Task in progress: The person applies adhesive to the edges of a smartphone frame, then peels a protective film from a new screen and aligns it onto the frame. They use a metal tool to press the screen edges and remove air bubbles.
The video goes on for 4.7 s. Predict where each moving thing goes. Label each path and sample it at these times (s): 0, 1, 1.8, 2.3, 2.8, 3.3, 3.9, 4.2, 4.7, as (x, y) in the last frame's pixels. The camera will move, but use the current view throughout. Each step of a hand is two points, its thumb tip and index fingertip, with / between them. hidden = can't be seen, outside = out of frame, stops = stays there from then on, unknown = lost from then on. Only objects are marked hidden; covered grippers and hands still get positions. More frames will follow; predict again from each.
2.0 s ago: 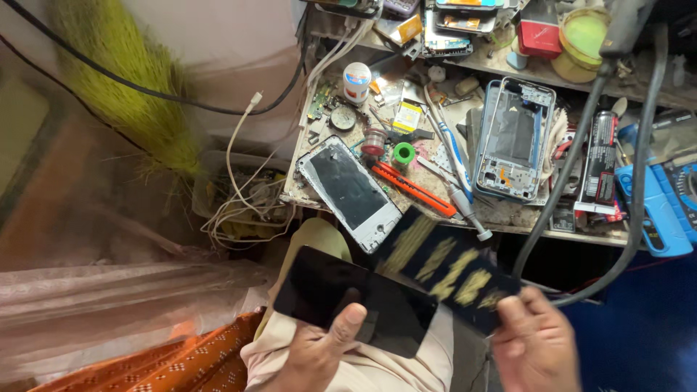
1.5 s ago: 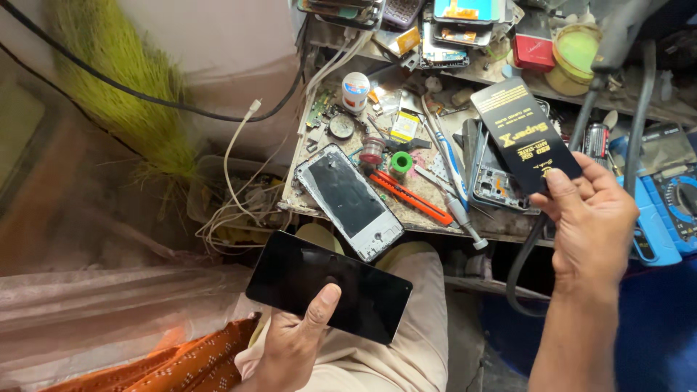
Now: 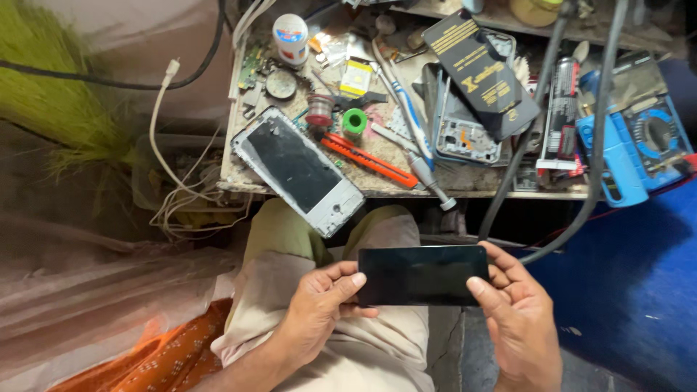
replacement phone screen with red backing: (423, 275) (423, 271) (436, 291) (428, 316) (428, 334) (429, 350) (418, 354) (415, 363) (414, 360)
left hand: (360, 276)/(373, 276) (386, 294)/(394, 278) (367, 319)/(393, 298) (421, 293)/(424, 263) (451, 309)/(455, 293) (442, 319)/(442, 305) (421, 309)/(425, 293) (422, 341)/(446, 326) (424, 343)/(438, 327)
right hand: (474, 285)/(480, 246) (429, 295)/(499, 239) (455, 293)/(452, 278) (436, 309)/(433, 298) (438, 314)/(439, 308) (428, 329)/(435, 319) (425, 337)/(420, 326) (423, 345)/(411, 334) (420, 344)/(414, 336)

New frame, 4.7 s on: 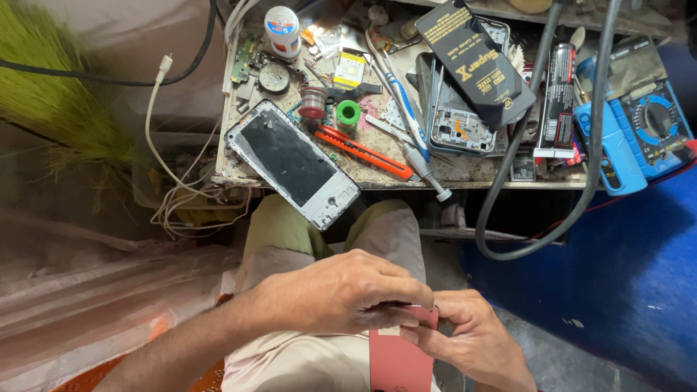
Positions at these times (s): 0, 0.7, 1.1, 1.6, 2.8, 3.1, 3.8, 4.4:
replacement phone screen with red backing: (402, 351) (402, 350) (401, 350) (402, 348) (403, 352) (397, 341) (402, 322) (404, 323)
left hand: (410, 332)/(424, 315) (405, 330)/(420, 315) (409, 327)/(419, 312) (413, 322)/(412, 300) (416, 318)/(412, 299) (392, 286)/(390, 269) (355, 301)/(354, 273) (365, 298)/(363, 281)
right hand: (411, 335)/(404, 328) (409, 334)/(405, 329) (414, 334)/(404, 326) (417, 330)/(402, 322) (405, 329)/(413, 316) (405, 326)/(404, 315) (414, 325)/(409, 311) (413, 322)/(409, 308)

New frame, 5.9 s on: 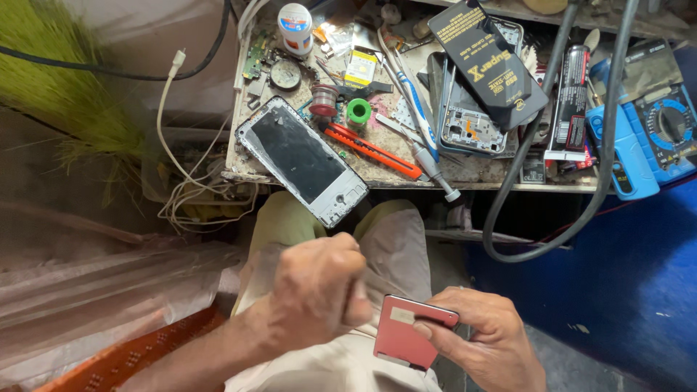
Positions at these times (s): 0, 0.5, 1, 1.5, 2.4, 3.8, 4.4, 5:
replacement phone screen with red backing: (412, 331) (445, 288) (460, 252) (446, 261) (461, 247) (449, 219) (401, 210) (392, 209)
smartphone frame with battery: (302, 161) (302, 161) (302, 161) (302, 161) (302, 161) (335, 205) (366, 186) (362, 194)
left hand: (367, 283)/(358, 269) (362, 291)/(368, 270) (398, 284)/(416, 281) (407, 266)/(418, 262) (280, 214)/(294, 214) (307, 209)/(345, 173) (327, 200)/(364, 170) (339, 207)/(367, 168)
right hand: (422, 332)/(422, 318) (477, 263)/(469, 248) (504, 233)/(491, 226) (478, 244)/(470, 236) (480, 253)/(470, 239) (463, 232)/(450, 225) (412, 225)/(402, 210) (411, 223)/(402, 213)

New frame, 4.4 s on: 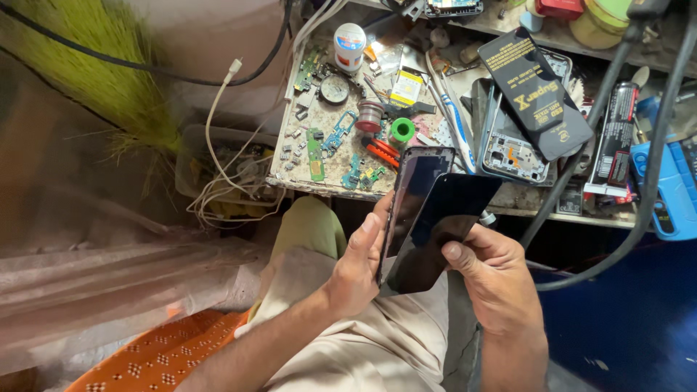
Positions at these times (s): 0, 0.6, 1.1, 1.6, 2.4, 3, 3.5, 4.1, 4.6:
replacement phone screen with red backing: (440, 232) (431, 230) (423, 233) (421, 235) (417, 238) (406, 252) (400, 246) (390, 224) (389, 222)
smartphone frame with battery: (412, 207) (408, 214) (398, 220) (408, 225) (415, 238) (407, 252) (400, 247) (391, 226) (390, 223)
left hand: (372, 217)/(406, 189) (383, 224)/(409, 188) (375, 226)/(407, 193) (376, 231)/(410, 198) (400, 250)/(425, 213) (381, 251)/(428, 216) (384, 212)/(390, 211) (373, 189)/(380, 179) (368, 197)/(375, 182)
right hand: (451, 248)/(440, 232) (448, 245)/(439, 234) (438, 251)/(432, 236) (434, 253)/(429, 247) (421, 253)/(452, 231) (438, 267)/(431, 250) (440, 263)/(428, 249) (429, 285)/(413, 273) (424, 278)/(419, 258)

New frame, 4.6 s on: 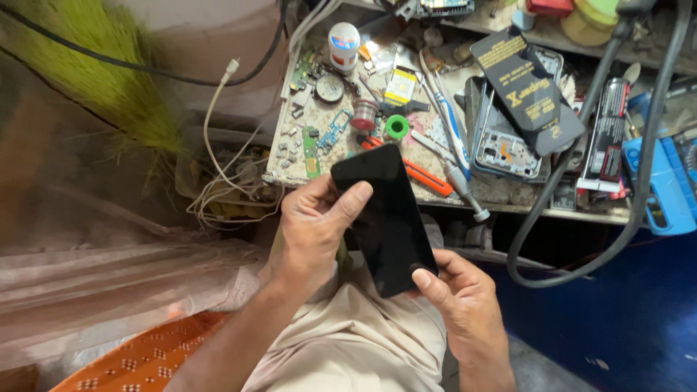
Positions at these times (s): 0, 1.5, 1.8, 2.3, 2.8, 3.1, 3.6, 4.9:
replacement phone screen with red backing: (384, 220) (393, 253) (384, 262) (378, 268) (374, 281) (375, 284) (369, 276) (374, 276)
smartphone frame with battery: (384, 220) (393, 253) (384, 262) (378, 266) (375, 279) stops
left hand: (362, 194)/(370, 180) (343, 241)/(352, 222) (336, 256)/(339, 239) (329, 260)/(336, 246) (334, 270)/(342, 257) (334, 268)/(341, 261) (330, 259)/(339, 254) (336, 261)/(344, 257)
right hand: (419, 275)/(415, 256) (446, 268)/(441, 246) (439, 275)/(438, 246) (443, 284)/(436, 266) (440, 285)/(432, 272) (439, 288)/(433, 271) (430, 289)/(423, 266) (437, 276)/(430, 262)

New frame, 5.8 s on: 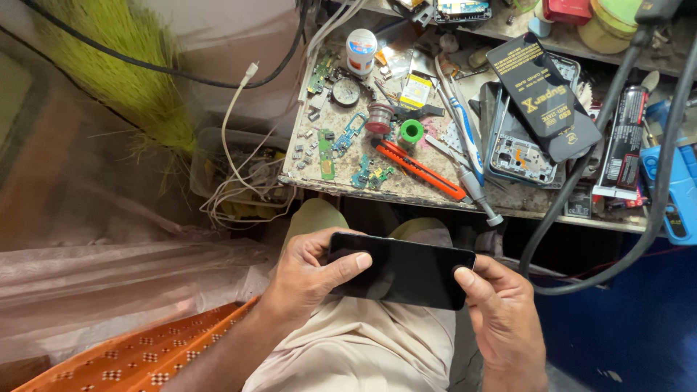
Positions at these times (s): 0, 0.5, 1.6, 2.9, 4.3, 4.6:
replacement phone screen with red backing: (400, 271) (398, 269) (399, 325) (426, 254) (403, 250) (413, 245)
smartphone frame with battery: (400, 271) (398, 269) (397, 299) (417, 251) (394, 250) (398, 254)
left hand: (364, 262)/(372, 247) (362, 253)/(370, 251) (350, 325)/(369, 311) (444, 260)/(395, 193) (404, 228)/(400, 194) (407, 232)/(405, 200)
right hand: (462, 276)/(455, 261) (465, 273)/(453, 261) (448, 315)/(460, 292) (438, 291)/(416, 297) (432, 321)/(436, 307) (432, 320)/(440, 312)

